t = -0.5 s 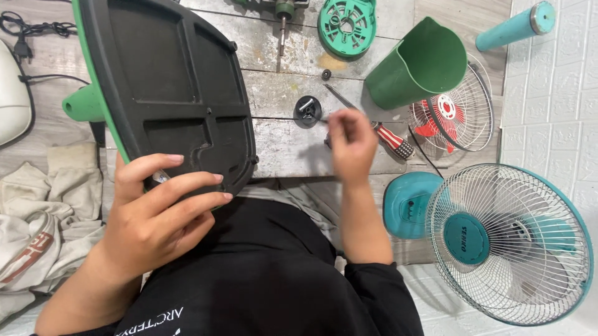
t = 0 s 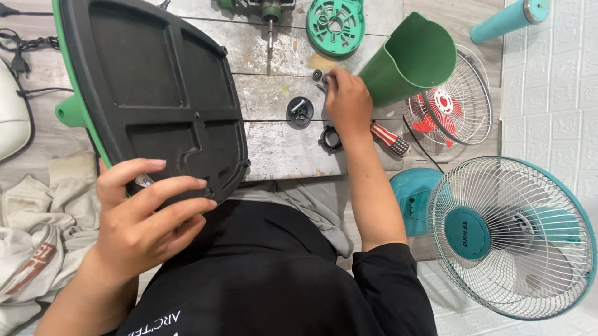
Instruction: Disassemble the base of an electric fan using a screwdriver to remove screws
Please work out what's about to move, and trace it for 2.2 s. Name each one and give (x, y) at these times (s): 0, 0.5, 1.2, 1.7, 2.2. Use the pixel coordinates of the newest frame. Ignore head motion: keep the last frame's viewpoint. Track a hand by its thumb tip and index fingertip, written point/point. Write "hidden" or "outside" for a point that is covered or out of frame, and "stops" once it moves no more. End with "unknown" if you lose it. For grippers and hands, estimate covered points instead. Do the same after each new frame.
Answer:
green fan base with black underside: (157, 101) (157, 97) (153, 102) (179, 120) (177, 114)
left hand: (197, 205)/(208, 203) (199, 196)/(205, 193) (213, 192)/(129, 175) (222, 211)/(138, 169) (239, 193)/(138, 122)
right hand: (332, 81)/(333, 78) (335, 80)/(336, 76) (303, 104)/(304, 96) (228, 202)/(223, 158) (237, 203)/(238, 182)

